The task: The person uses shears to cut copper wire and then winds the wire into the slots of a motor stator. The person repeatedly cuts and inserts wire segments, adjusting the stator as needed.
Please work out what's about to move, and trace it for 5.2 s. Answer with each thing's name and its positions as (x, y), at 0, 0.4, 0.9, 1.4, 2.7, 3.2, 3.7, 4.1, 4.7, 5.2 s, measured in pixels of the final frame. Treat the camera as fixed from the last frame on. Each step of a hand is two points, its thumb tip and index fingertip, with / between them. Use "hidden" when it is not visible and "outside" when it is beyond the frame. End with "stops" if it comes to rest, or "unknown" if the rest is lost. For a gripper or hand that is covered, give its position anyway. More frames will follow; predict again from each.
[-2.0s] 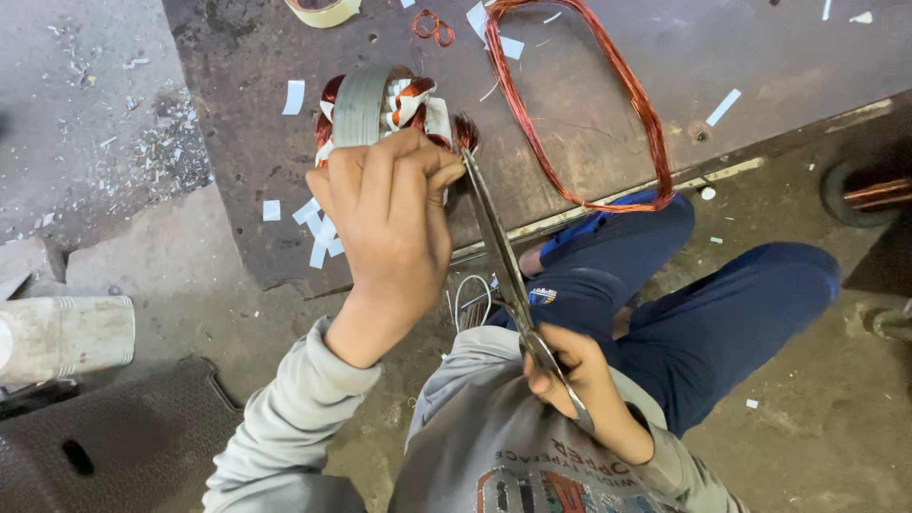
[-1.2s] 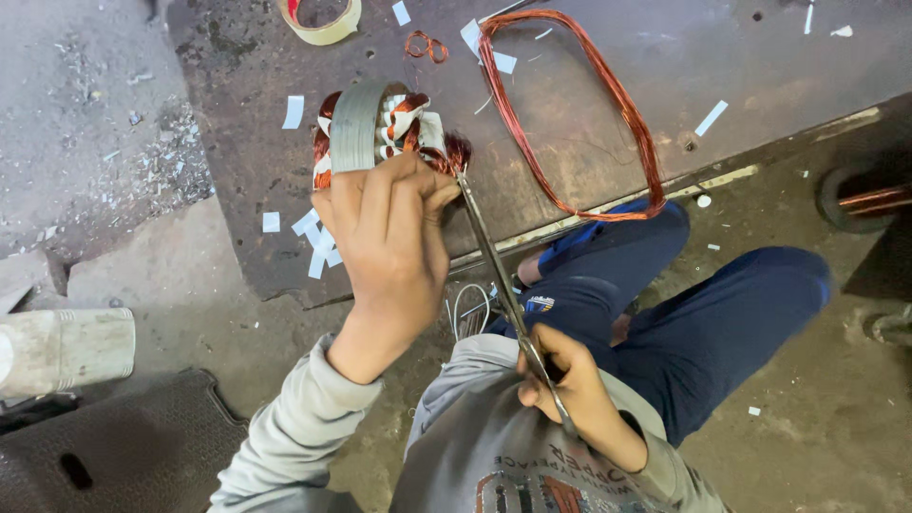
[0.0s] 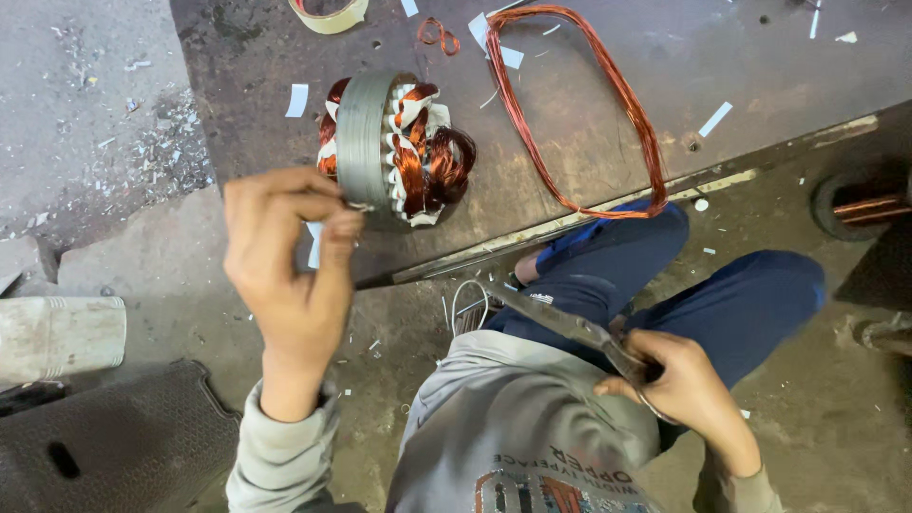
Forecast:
large metal shears: (584, 332) (514, 244) (490, 257) hidden (460, 263) stops
motor stator with copper windings: (388, 150) (388, 150) (377, 151) (378, 154) (360, 154) (367, 158) (371, 148) (367, 145) (369, 148) (371, 151)
left hand: (335, 200)/(331, 207) (293, 135)/(301, 121) (354, 156)/(358, 147) (382, 180)/(384, 153) (343, 166)/(342, 146) (346, 163)/(339, 146) (343, 166)/(338, 149) (347, 167)/(339, 148) (347, 162)/(340, 145) (367, 153)/(358, 105)
right hand: (593, 389)/(634, 361) (530, 275)/(561, 237) (482, 261)/(486, 232) (574, 208)/(579, 187) (425, 167)/(433, 148) (424, 165)/(422, 141) (418, 163)/(423, 142) (426, 169)/(421, 146) (426, 170)/(422, 146) (432, 155)/(454, 155)

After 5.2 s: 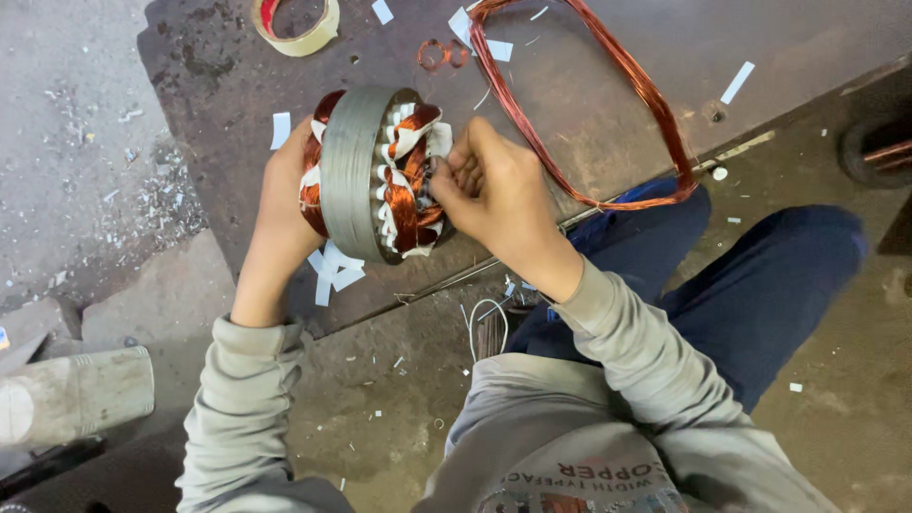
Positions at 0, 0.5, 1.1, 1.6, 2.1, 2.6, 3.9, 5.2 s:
motor stator with copper windings: (370, 174) (406, 145) (423, 134) (416, 141) (381, 156) (393, 152) stops
white insulation paper strip: hidden hidden (398, 280) hidden hidden hidden (456, 162) hidden
left hand: (366, 173)/(350, 123) (403, 131)/(365, 59) (421, 129)/(381, 61) (415, 129)/(361, 44) (389, 149)/(361, 87) (390, 145)/(364, 88) (390, 143)/(367, 79) (384, 149)/(375, 100)
right hand: (436, 166)/(460, 162) (462, 164)/(489, 175) (450, 304)/(413, 284) outside outside (462, 178)/(472, 168) (456, 170)/(456, 150) (452, 170)/(459, 156)

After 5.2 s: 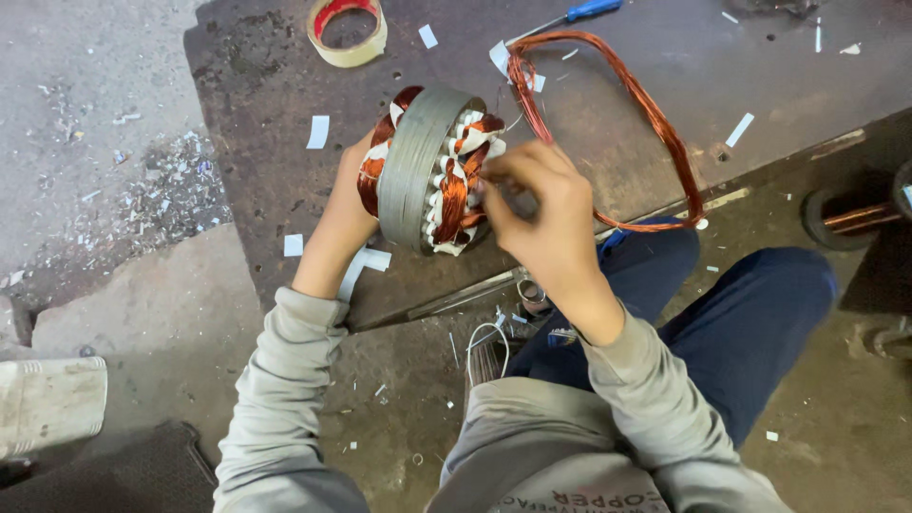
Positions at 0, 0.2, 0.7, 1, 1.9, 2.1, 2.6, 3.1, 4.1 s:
left hand: (417, 165)/(415, 120) (418, 162)/(417, 124) (423, 158)/(421, 126) (430, 137)/(430, 82) (407, 168)/(413, 131) (414, 178)/(422, 135) (423, 174)/(419, 117) (408, 162)/(409, 136) (393, 172)/(411, 135)
right hand: (488, 185)/(497, 173) (485, 183)/(510, 168) (471, 160)/(469, 91) (491, 145)/(463, 73) (495, 200)/(487, 177) (484, 195)/(483, 177) (490, 196)/(483, 170) (489, 190)/(484, 174) (475, 198)/(483, 179)

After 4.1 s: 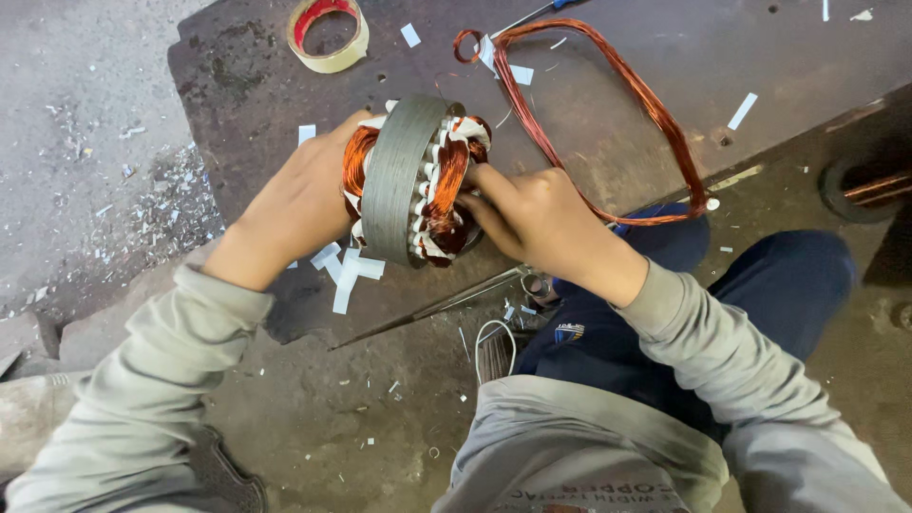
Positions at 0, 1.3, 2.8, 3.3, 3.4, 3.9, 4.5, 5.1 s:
motor stator with copper windings: (413, 181) (414, 181) (418, 179) (430, 171) (430, 171) (430, 171) (430, 171) (427, 162)
white insulation paper strip: hidden hidden hidden (352, 258) (355, 253) (417, 290) (501, 340) hidden
left hand: (382, 181)/(398, 142) (379, 189)/(396, 144) (387, 183)/(394, 122) (344, 240)/(336, 214) (407, 290)/(361, 253) (438, 320)/(435, 313) (480, 339)/(483, 328) (401, 161)/(401, 98)
right hand: (468, 202)/(474, 182) (478, 222)/(464, 195) (479, 228)/(469, 205) (549, 232)/(530, 193) (563, 246)/(548, 220) (497, 315)/(487, 298) (513, 341)/(503, 322) (490, 198)/(483, 181)

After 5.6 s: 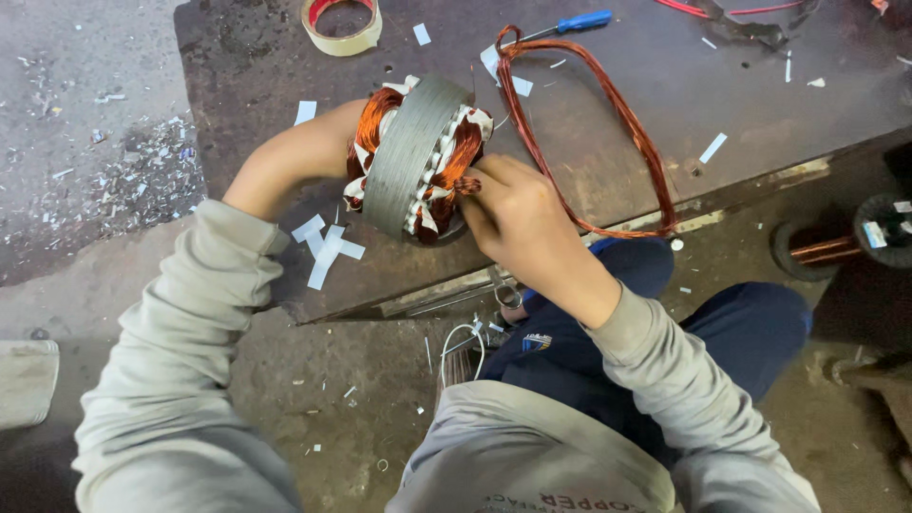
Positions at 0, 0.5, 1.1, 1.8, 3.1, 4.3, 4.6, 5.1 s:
blue-handled screwdriver: (557, 27) (557, 27) (557, 27) (557, 27) (557, 27) (557, 27) (562, 18) (582, 245)
left hand: (413, 172)/(438, 123) (386, 156)/(395, 136) (386, 157)/(395, 136) (344, 157)/(358, 139) (449, 33)/(435, 61) (428, 25)/(434, 64) (424, 26)/(434, 66) (431, 29)/(434, 65)
right hand: (468, 203)/(461, 187) (483, 202)/(472, 180) (465, 197)/(468, 165) (484, 251)/(495, 218) (517, 220)/(522, 198) (571, 123)/(559, 111) (558, 29)/(550, 0) (596, 248)/(600, 218)

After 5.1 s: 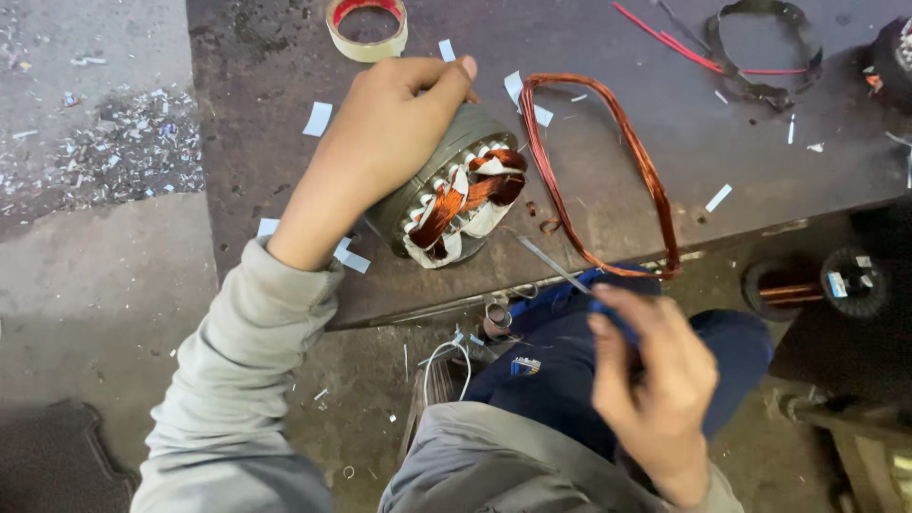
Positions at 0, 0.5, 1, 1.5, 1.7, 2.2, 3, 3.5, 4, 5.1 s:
motor stator with copper windings: (449, 185) (453, 186) (450, 185) (447, 192) (459, 201) (444, 188) (446, 195) (443, 197) (434, 194) (434, 194)
large loop of copper wire: (598, 175) (598, 175) (598, 175) (598, 175) (598, 175) (598, 175) (598, 175) (598, 175) (598, 175) (614, 217)
blue-handled screwdriver: (587, 292) (530, 260) (519, 258) (498, 247) (501, 255) (529, 281) (480, 263) (518, 299) (684, 151) (686, 160)
left hand: (465, 67)/(459, 97) (465, 68)/(464, 96) (460, 72)/(460, 99) (455, 69)/(454, 103) (470, 88)/(454, 109) (451, 79)/(439, 102) (452, 88)/(456, 104) (447, 87)/(432, 109) (373, 131)/(374, 107) (583, 297)/(594, 293)
right hand: (601, 297)/(610, 271) (538, 277)/(539, 256) (536, 283)/(531, 257) (509, 285)/(490, 236) (509, 285)/(492, 245) (529, 300)/(532, 261) (487, 290)/(485, 260) (534, 333)/(534, 304) (687, 173)/(699, 154) (609, 345)/(630, 316)

